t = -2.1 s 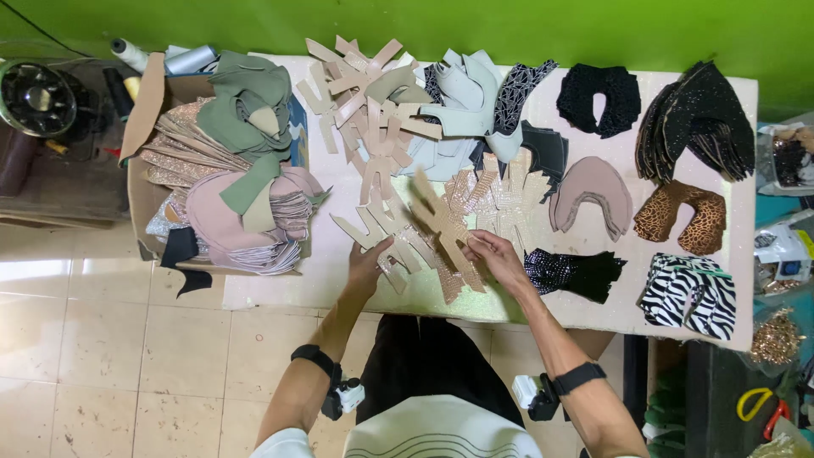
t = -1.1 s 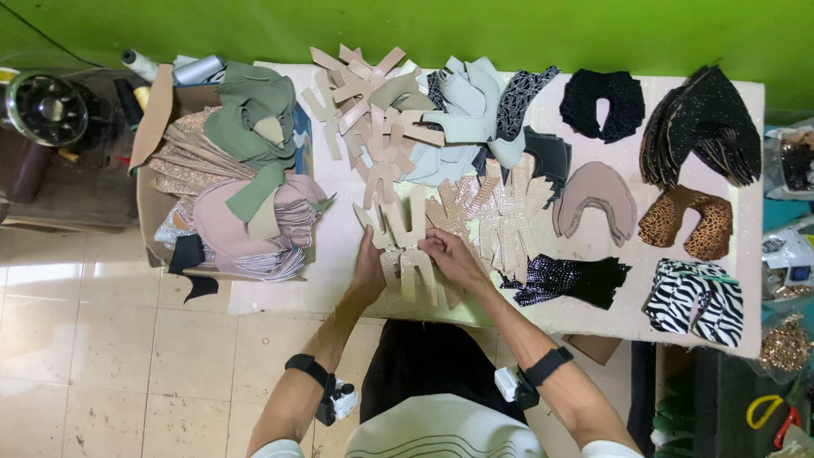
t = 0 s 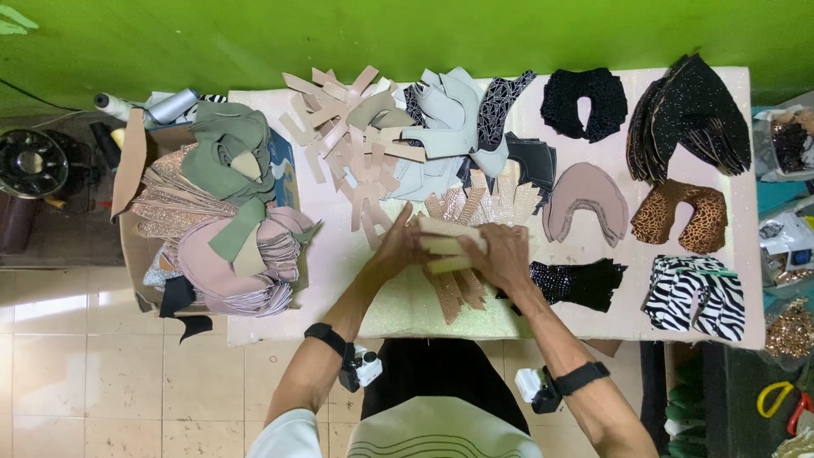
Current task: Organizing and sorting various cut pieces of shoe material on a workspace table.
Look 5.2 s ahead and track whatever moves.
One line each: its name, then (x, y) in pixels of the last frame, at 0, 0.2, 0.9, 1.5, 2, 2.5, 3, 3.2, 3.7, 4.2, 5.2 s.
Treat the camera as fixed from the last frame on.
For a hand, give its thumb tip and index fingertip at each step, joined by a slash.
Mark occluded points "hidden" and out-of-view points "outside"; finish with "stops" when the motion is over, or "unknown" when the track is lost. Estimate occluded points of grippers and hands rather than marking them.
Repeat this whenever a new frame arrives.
beige strappy piece: (452, 244) (502, 203) (491, 208) (491, 208) hidden hidden hidden hidden hidden hidden hidden
beige strappy piece: hidden hidden hidden (378, 185) (491, 201) (520, 200) (516, 208) hidden hidden hidden hidden
beige strappy piece: hidden hidden hidden (353, 240) (408, 261) (428, 264) (449, 257) (486, 209) (522, 209) (516, 224) (492, 221)
beige strappy piece: hidden hidden hidden hidden (389, 243) (405, 253) (402, 245) (403, 248) (423, 257) (437, 254) (438, 247)
left hand: (410, 209)/(434, 228) (390, 205)/(364, 192) (348, 225)/(335, 195) (353, 246)/(357, 225) (398, 258)/(405, 250) (428, 270)/(425, 256) (418, 253)/(434, 249) (412, 255)/(424, 249) (428, 271)/(417, 243) (436, 271)/(428, 245) (368, 242)/(366, 229)
right hand: (460, 240)/(477, 245) (499, 218)/(529, 200) (383, 183)/(380, 163) (388, 192)/(380, 171) (503, 225)/(494, 207) (550, 216)/(535, 190) (461, 272)/(465, 263) (503, 226)/(507, 223) (524, 223)/(541, 183) (497, 269)/(523, 267) (450, 243)/(459, 243)

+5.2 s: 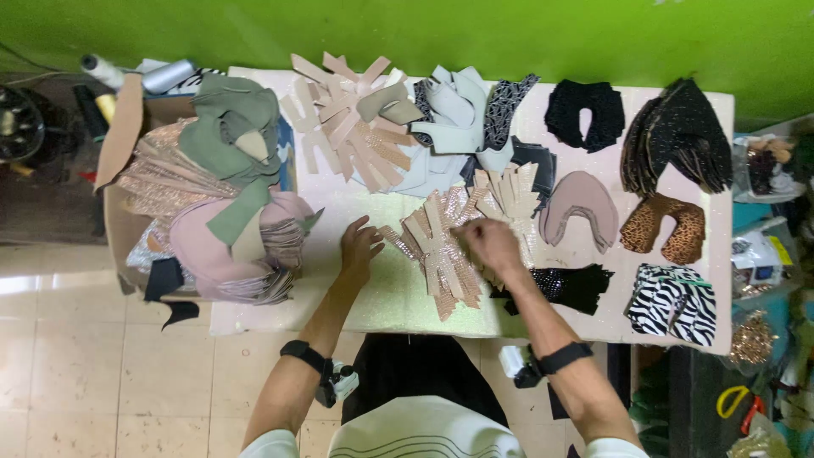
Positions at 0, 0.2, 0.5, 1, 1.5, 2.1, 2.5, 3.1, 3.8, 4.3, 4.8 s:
beige strappy piece: (436, 239) (426, 234) (419, 237) (490, 201) (501, 209) (501, 209) (501, 209) (501, 209) (501, 209) hidden hidden
heap of beige strappy pieces: (350, 121) (350, 121) (350, 121) (341, 114) (326, 103) (321, 145) (313, 195) (319, 210) (350, 222) stops
stack of black patterned grey-backed pieces: (430, 172) (430, 172) (430, 172) (430, 172) (430, 172) (407, 151) (396, 179) (384, 173) (400, 178) (419, 177) (422, 201)
left hand: (373, 231)/(370, 218) (381, 231)/(379, 220) (378, 219)/(375, 207) (354, 155)/(330, 146) (347, 122)/(287, 129) (328, 160)/(313, 152) (339, 247)/(320, 229) (338, 221)/(295, 225) (360, 243)/(330, 220) (404, 189)/(360, 126) (395, 184)/(377, 175)
right hand: (461, 233)/(468, 234) (415, 259)/(441, 239) (419, 244)/(426, 233) (440, 183)/(438, 173) (369, 119)/(369, 72) (351, 161)/(336, 131) (379, 257)/(359, 237) (348, 230)/(347, 192) (429, 174)/(455, 157) (453, 190)/(452, 182) (453, 207)/(440, 218)

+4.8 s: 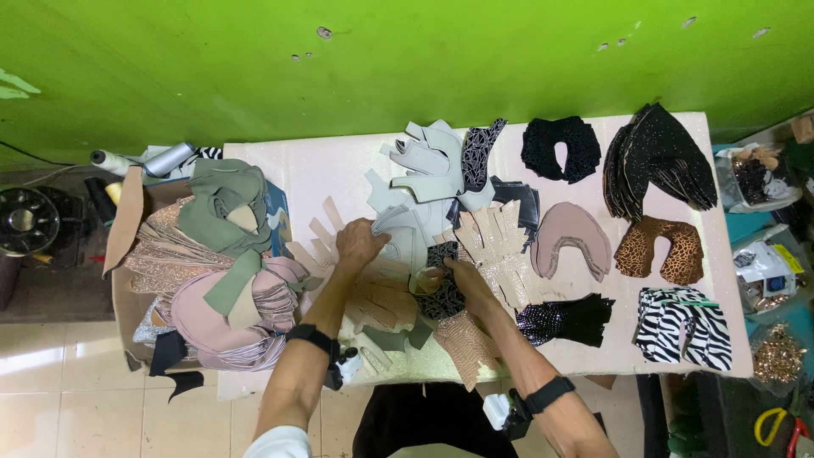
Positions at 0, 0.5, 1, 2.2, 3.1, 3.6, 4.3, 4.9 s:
stack of black patterned grey-backed pieces: (417, 254) (394, 247) (403, 264) (406, 282) (406, 278) (403, 286) (429, 312) (416, 319)
left hand: (390, 241)/(372, 233) (380, 301)/(393, 261) (404, 315)/(399, 290) (368, 275)/(402, 267) (383, 289)/(400, 269) (394, 308)/(404, 280) (413, 335)/(371, 263) (360, 299)/(413, 312)
right hand: (447, 259)/(435, 271) (444, 239)/(412, 244) (407, 267)/(407, 257) (388, 309)/(397, 259) (412, 286)/(418, 240) (414, 292)/(421, 253) (447, 329)/(441, 311) (437, 328)/(429, 267)

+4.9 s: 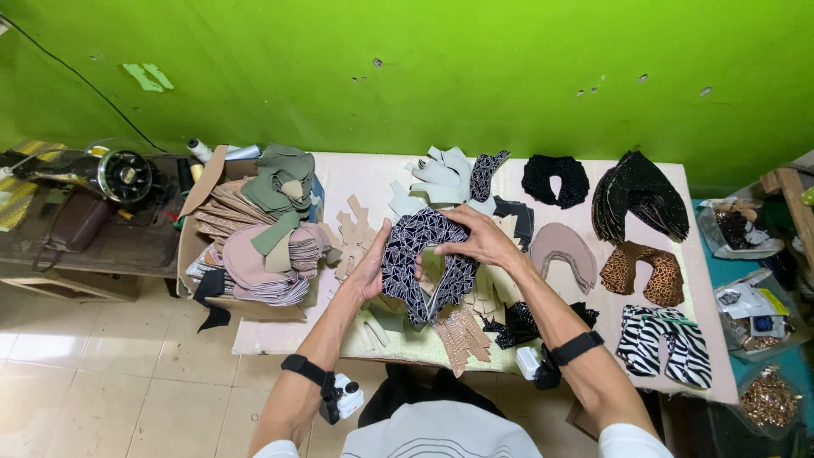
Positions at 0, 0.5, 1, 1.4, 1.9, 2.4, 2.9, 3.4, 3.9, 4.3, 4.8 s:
stack of black patterned grey-backed pieces: (424, 254) (415, 265) (421, 263) (420, 258) (424, 235) (416, 245) (419, 253) (413, 245) (399, 235) (403, 265) (402, 287)
black patterned U-shaped pieces: hidden hidden hidden hidden (478, 261) (483, 265) (487, 253) (487, 253) (476, 244) (479, 251) (479, 251)
left hand: (384, 221)/(422, 242) (393, 227)/(424, 249) (395, 227)/(422, 247) (406, 237)/(422, 245) (422, 287)/(411, 218) (380, 271)/(420, 244) (391, 267)/(400, 214) (388, 265)/(393, 211) (380, 233)/(386, 222) (391, 233)/(409, 227) (407, 285)/(407, 285)
right hand: (439, 256)/(437, 214) (429, 264)/(438, 225) (436, 258)/(443, 223) (448, 255)/(454, 234) (467, 242)/(485, 229) (474, 244)/(483, 197) (427, 261)/(425, 255) (436, 274)/(435, 255) (479, 217)/(483, 214) (418, 285)/(415, 215) (411, 302)/(412, 258)

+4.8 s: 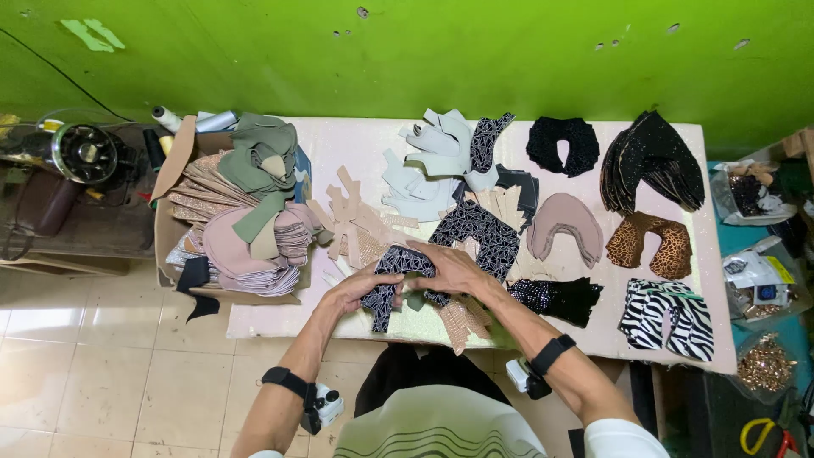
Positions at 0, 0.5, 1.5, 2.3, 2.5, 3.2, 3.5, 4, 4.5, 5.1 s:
stack of black patterned grey-backed pieces: (401, 274) (408, 238) (368, 161) stops
black patterned U-shaped pieces: (481, 237) (481, 237) (481, 237) (481, 237) (481, 237) (466, 279) (435, 247) (409, 255) stops
folded bunch of black patterned pieces: (486, 142) (486, 142) (492, 177) (483, 199) (480, 203) (497, 208) (504, 199) (483, 233) stops
left hand: (405, 276)/(405, 273) (387, 249)/(395, 233) (399, 188)/(395, 178) (444, 224)/(444, 199) (437, 234)/(448, 215) (439, 261)/(439, 251) (406, 247)/(409, 240) (389, 244)/(392, 249) (392, 258)/(395, 250) (383, 243)/(393, 246)
right hand: (410, 291)/(411, 242) (438, 233)/(441, 209) (493, 167)/(496, 166) (470, 177)/(471, 172) (474, 178)/(474, 177) (490, 193)/(495, 188) (511, 195)/(499, 204) (419, 264)/(442, 244) (456, 235)/(460, 229) (421, 234)/(421, 225)

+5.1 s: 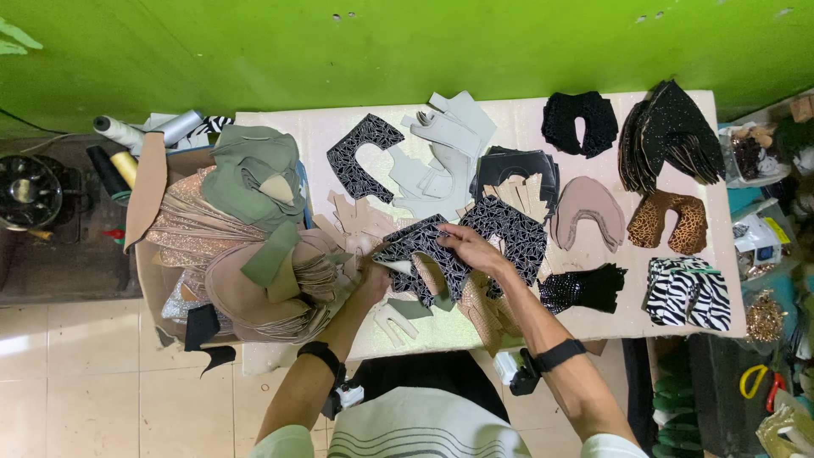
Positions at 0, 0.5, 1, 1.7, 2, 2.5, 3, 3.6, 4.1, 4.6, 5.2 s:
black patterned U-shaped pieces: (422, 252) (415, 254) (417, 259) (415, 251) (415, 255) (375, 155) (370, 138) (370, 138) (369, 134) (367, 144) (367, 144)
folded bunch of black patterned pieces: (509, 233) (486, 228) (498, 237) (514, 257) (460, 248) (386, 145) hidden hidden hidden hidden hidden
bunch of pale grey pieces: (453, 131) (453, 131) (453, 131) (453, 131) (453, 131) (453, 131) (438, 137) (441, 130) (439, 151) (449, 129) (426, 171)
left hand: (385, 245)/(396, 246) (394, 254)/(392, 240) (396, 241)/(401, 237) (404, 242)/(398, 221) (376, 223)/(403, 224) (353, 172)/(352, 161) (422, 197)/(419, 185) (445, 169)/(419, 139) (355, 144)/(327, 144) (423, 216)/(422, 195) (405, 211)/(393, 198)
right hand: (440, 244)/(434, 229) (494, 220)/(516, 204) (494, 249)/(528, 210) (499, 262)/(485, 225) (433, 243)/(427, 211) (449, 162)/(461, 145) (455, 143)/(461, 140) (439, 125)/(447, 107) (463, 136)/(476, 117) (480, 107)/(480, 111) (434, 163)/(454, 143)

